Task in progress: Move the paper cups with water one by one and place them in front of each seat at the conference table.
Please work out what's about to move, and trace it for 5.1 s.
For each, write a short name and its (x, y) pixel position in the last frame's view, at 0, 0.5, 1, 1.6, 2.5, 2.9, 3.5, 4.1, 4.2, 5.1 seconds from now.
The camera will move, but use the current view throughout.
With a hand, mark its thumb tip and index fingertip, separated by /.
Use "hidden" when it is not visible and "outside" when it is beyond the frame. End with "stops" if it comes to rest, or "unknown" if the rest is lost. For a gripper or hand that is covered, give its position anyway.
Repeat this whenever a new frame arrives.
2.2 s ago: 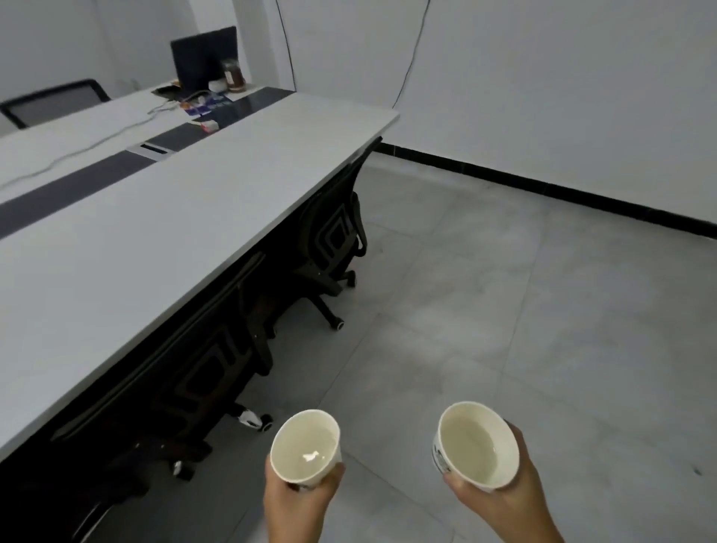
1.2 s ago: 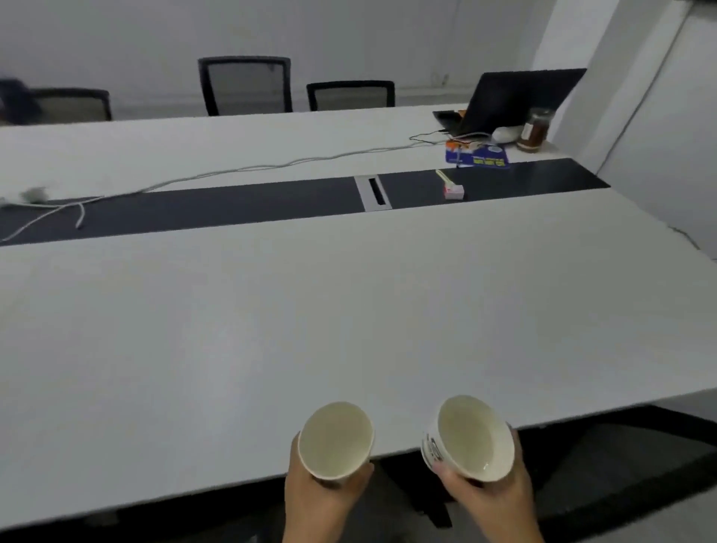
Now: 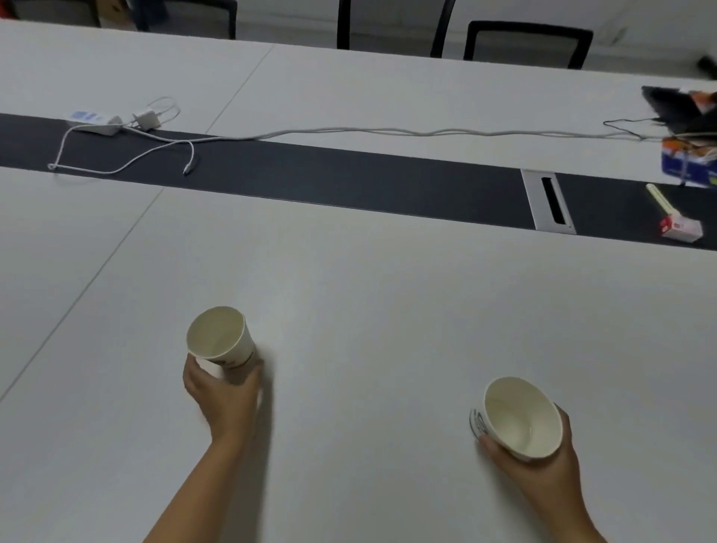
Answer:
white paper cup: (518, 420) outside outside outside stops
left hand: (260, 362)/(203, 347) (503, 493)/(478, 464) (540, 511)/(490, 442) (530, 499)/(491, 470) unknown
right hand: (472, 445)/(524, 402) (698, 457)/outside (711, 427)/outside (699, 450)/outside unknown

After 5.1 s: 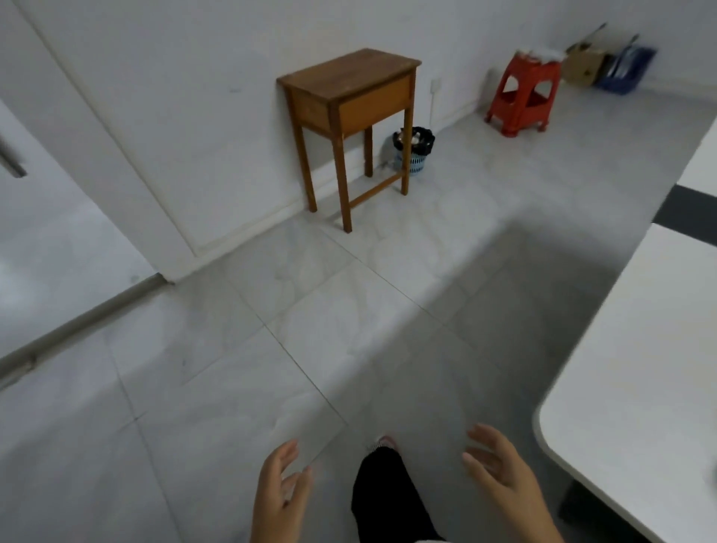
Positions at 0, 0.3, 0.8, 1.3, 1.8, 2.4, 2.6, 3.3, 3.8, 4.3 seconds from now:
white paper cup: hidden hidden outside outside outside outside outside (580, 141) (526, 100) (563, 69)
white paper cup: outside outside outside outside outside outside outside (666, 138) (584, 87) (622, 69)
left hand: (307, 469)/(299, 441) (336, 289)/(332, 270) (467, 193)/(476, 180) (623, 208)/(653, 191) outside outside outside (582, 155)/(588, 136) (533, 110)/(529, 95) (568, 79)/(567, 66)
right hand: (462, 466)/(465, 434) (450, 286)/(453, 269) (548, 224)/(566, 211) (704, 265)/outside outside outside outside (629, 159)/(675, 117) (563, 97)/(586, 84) (601, 82)/(623, 62)

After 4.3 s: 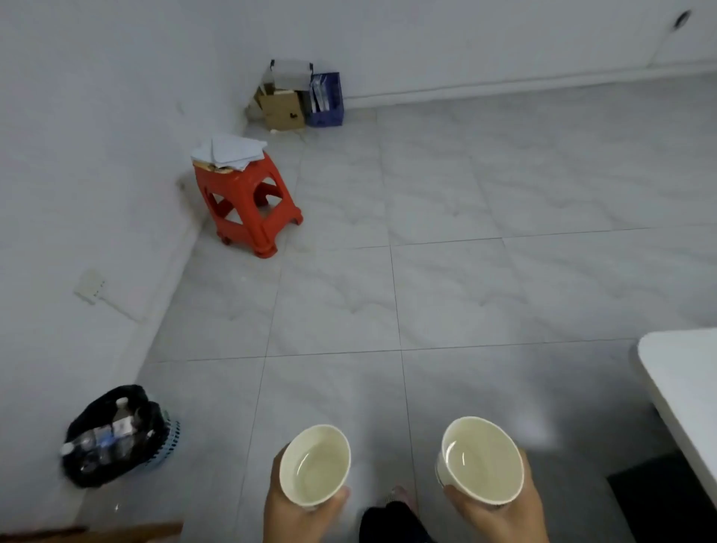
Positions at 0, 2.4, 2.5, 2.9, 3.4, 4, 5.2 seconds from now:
white paper cup: (315, 467) hidden outside outside outside outside outside
white paper cup: (481, 462) outside outside outside outside outside outside
right hand: (446, 498)/(473, 449) outside outside outside outside outside outside

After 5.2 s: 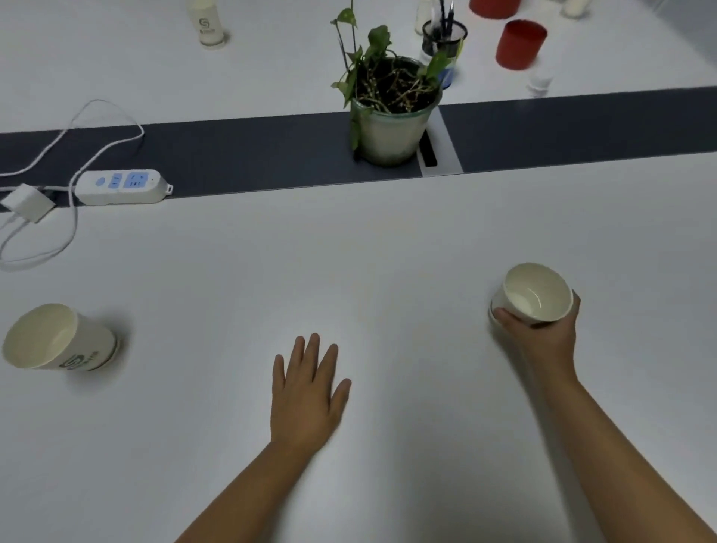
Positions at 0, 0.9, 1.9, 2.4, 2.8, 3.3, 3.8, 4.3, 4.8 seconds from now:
white paper cup: (531, 297) (558, 272) outside hidden hidden hidden hidden hidden hidden
left hand: (345, 370)/(331, 338) (348, 380)/(333, 344) outside outside outside outside outside outside outside
right hand: (494, 312)/(547, 280) (512, 294)/(565, 271) outside unknown

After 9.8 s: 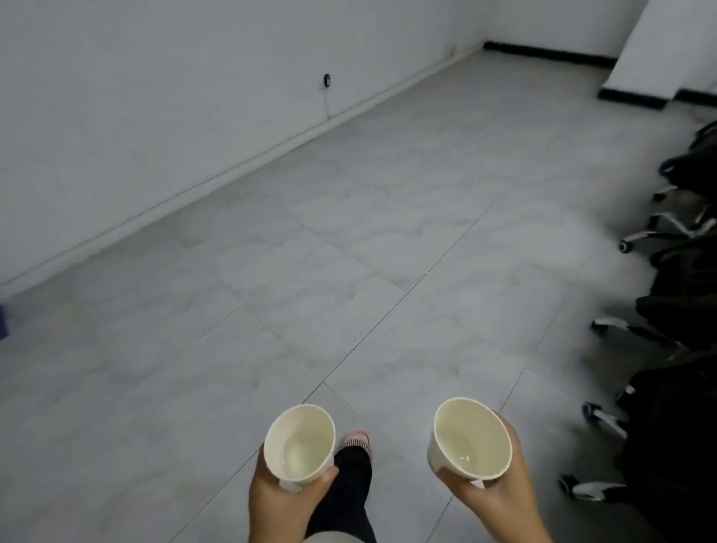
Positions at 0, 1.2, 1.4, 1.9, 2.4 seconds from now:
white paper cup: (300, 446) (538, 143) (568, 118) (623, 85) (659, 49)
white paper cup: (469, 441) (628, 147) (641, 126) (688, 81) (713, 42)
left hand: (336, 472)/(300, 441) (546, 156)/(537, 140) (580, 126)/(566, 116) (630, 96)/(628, 80) (664, 59)/(660, 44)
right hand: (438, 482)/(467, 419) (598, 156)/(626, 138) (613, 139)/(642, 115) (661, 91)/(692, 72) (690, 52)/outside

